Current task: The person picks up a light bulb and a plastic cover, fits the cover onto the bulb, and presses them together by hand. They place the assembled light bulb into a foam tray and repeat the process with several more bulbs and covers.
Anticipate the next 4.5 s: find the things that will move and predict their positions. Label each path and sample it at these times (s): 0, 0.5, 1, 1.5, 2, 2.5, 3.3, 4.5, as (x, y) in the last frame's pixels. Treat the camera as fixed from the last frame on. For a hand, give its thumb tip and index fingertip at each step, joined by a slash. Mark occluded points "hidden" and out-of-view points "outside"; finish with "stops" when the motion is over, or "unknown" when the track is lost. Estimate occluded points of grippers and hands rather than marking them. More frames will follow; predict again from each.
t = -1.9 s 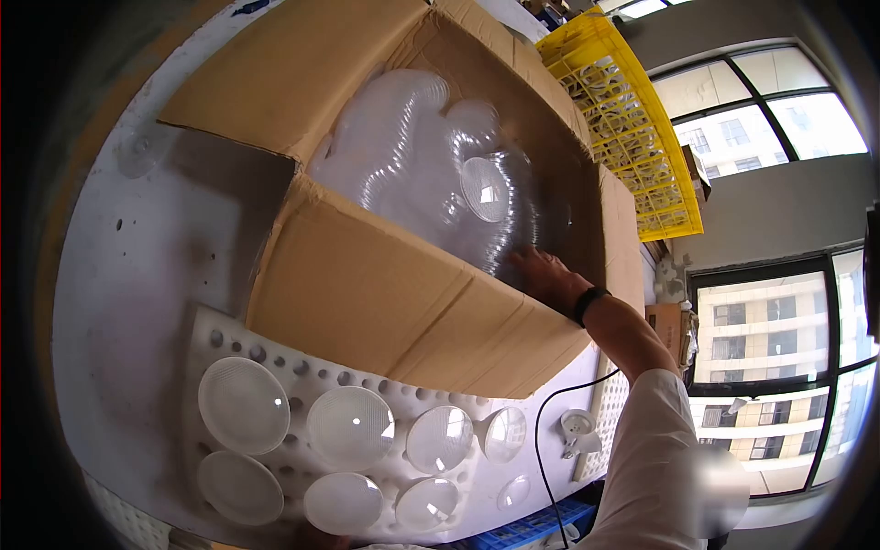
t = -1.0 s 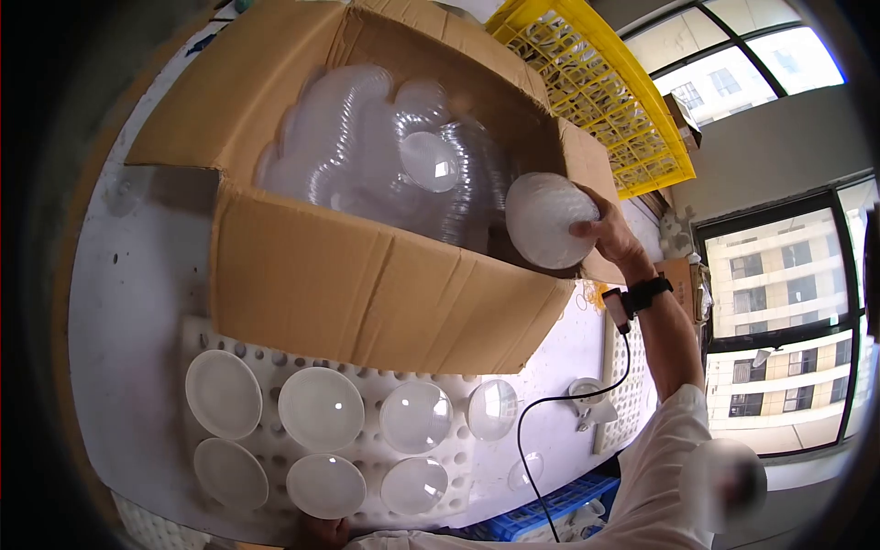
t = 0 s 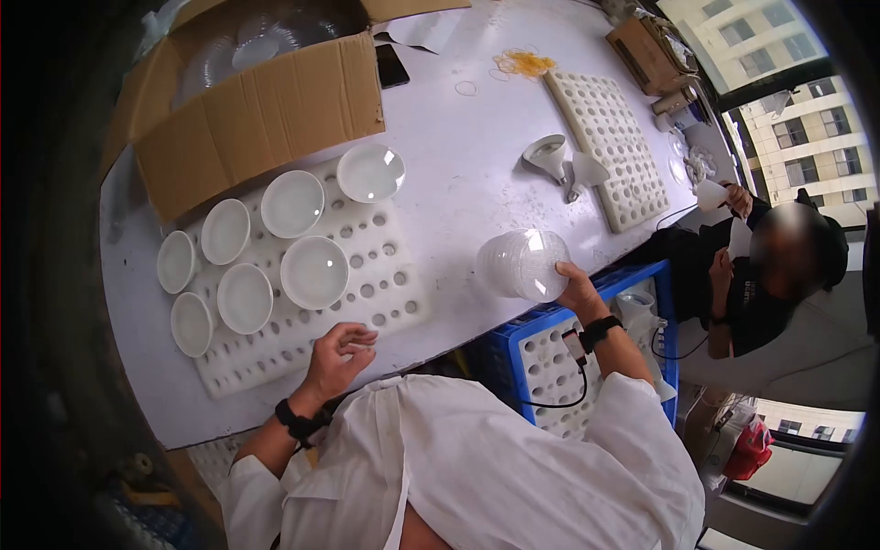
white cone-shaped light bulb: (586, 172) (586, 172) (586, 172) (586, 172) (586, 172) (551, 230) (378, 330) (380, 348)
clear round plastic cover: hidden hidden hidden hidden hidden hidden (518, 266) (399, 338)
left hand: (372, 352)/(366, 331) (527, 252)/(488, 243) (507, 250)/(474, 237) (516, 257)/(476, 236) (468, 283)/(454, 270) (504, 318)/(489, 273) (394, 358)/(385, 321) (378, 365)/(375, 332)
right hand: (560, 263)/(537, 249) (547, 257)/(531, 254) (538, 260)/(529, 246) (563, 224)/(560, 220) (567, 189)/(573, 196) (526, 279)/(529, 261) (513, 292)/(537, 233) (407, 399)/(384, 302)

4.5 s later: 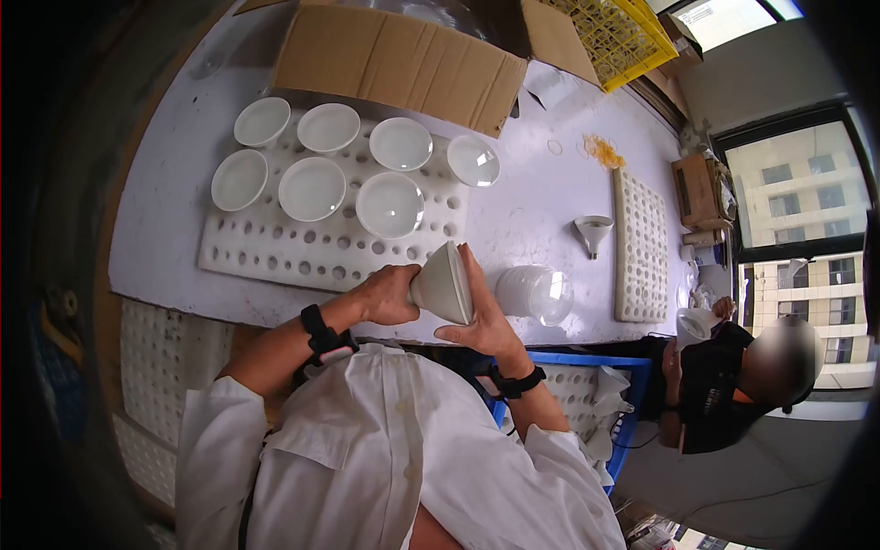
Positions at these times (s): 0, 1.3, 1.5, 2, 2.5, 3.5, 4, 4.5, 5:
white cone-shaped light bulb: (439, 285) (442, 286) (442, 275) (434, 276) (422, 288) (342, 307) (223, 262) (223, 251) (223, 252)
clear round plastic cover: (461, 283) (452, 285) (446, 274) (429, 272) (421, 288) (342, 307) (222, 261) (222, 250) (222, 251)
left hand: (410, 309)/(419, 281) (441, 279)/(453, 253) (421, 267)/(444, 257) (410, 259)/(436, 263) (418, 289)/(432, 253) (338, 313)/(347, 282) (221, 259)/(220, 245) (191, 250)/(209, 245) (263, 310)/(268, 313)
right hand: (435, 343)/(463, 249) (435, 324)/(454, 255) (434, 312)/(487, 235) (431, 317)/(472, 249) (448, 301)/(454, 264) (353, 320)/(360, 267) (334, 295)/(334, 262) (582, 292)/(590, 279) (568, 275)/(576, 264)

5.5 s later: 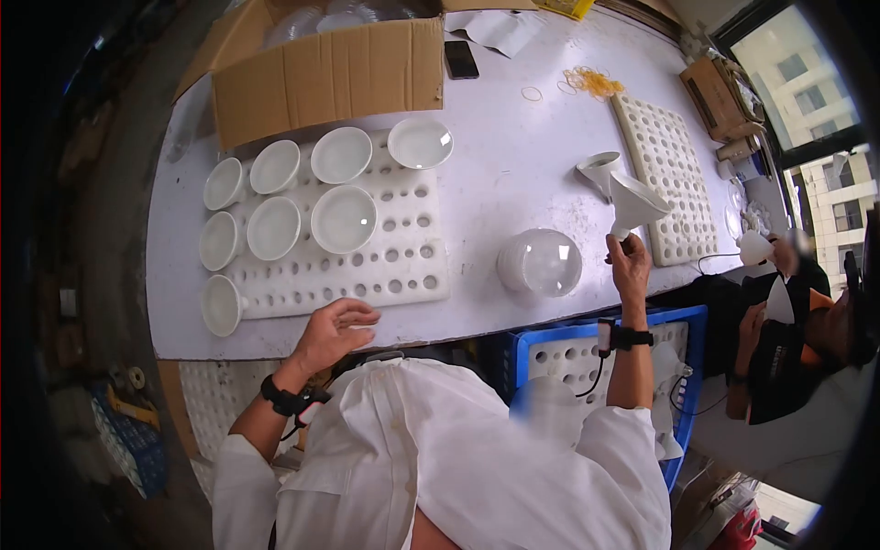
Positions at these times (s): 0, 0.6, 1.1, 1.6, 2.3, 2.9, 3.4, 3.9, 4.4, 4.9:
white cone-shaped light bulb: (634, 205) (413, 280) (395, 284) (434, 292) (425, 292) (424, 298) (429, 301) (429, 316) (418, 300) (420, 290)
clear round plastic cover: (549, 263) (549, 263) (549, 261) (457, 297) (444, 290) (440, 297) (444, 299) (438, 314) (425, 300) (430, 280)
left hand: (370, 336)/(370, 311) (406, 324)/(416, 291) (382, 317)/(391, 290) (396, 314)/(404, 284) (391, 318)/(399, 288) (416, 338)/(400, 276) (419, 343)/(402, 287) (411, 311)/(418, 278) (397, 279)/(420, 260) (388, 257)/(416, 267)
right hand: (607, 238)/(610, 240) (526, 287)/(565, 251) (531, 284)/(570, 239) (445, 349)/(467, 262) (408, 349)/(435, 261) (408, 336)/(435, 270) (408, 339)/(437, 276) (408, 339)/(418, 300) (415, 333)/(402, 280) (416, 324)/(417, 265)

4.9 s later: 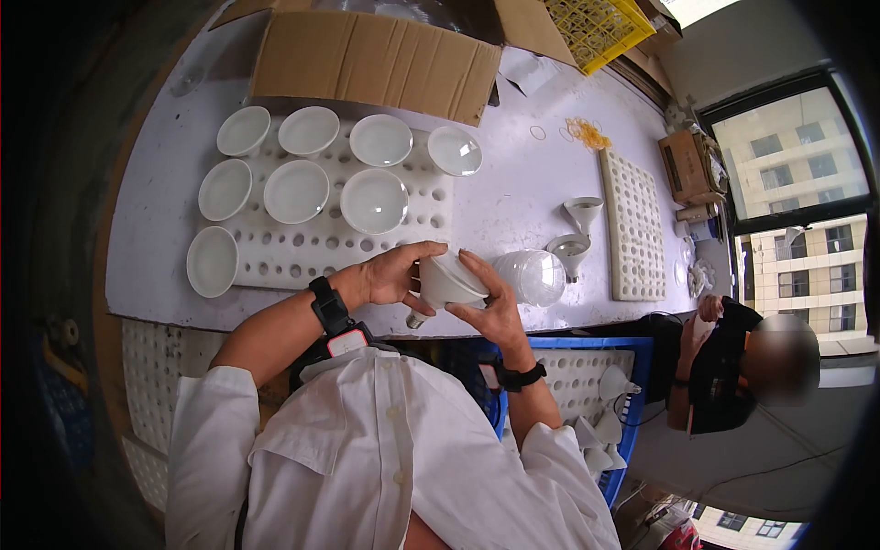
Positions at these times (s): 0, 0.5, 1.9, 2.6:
white cone-shaped light bulb: (445, 282) (449, 272) (448, 271) (454, 221)
clear round plastic cover: (458, 274) (460, 272) (448, 275) (455, 220)
left hand: (442, 243)/(449, 259) (458, 281)/(451, 245) (447, 283)/(450, 237) (459, 222)/(452, 207)
right hand: (448, 310)/(460, 257) (464, 287)/(484, 254) (455, 292)/(474, 255) (570, 288)/(586, 271)

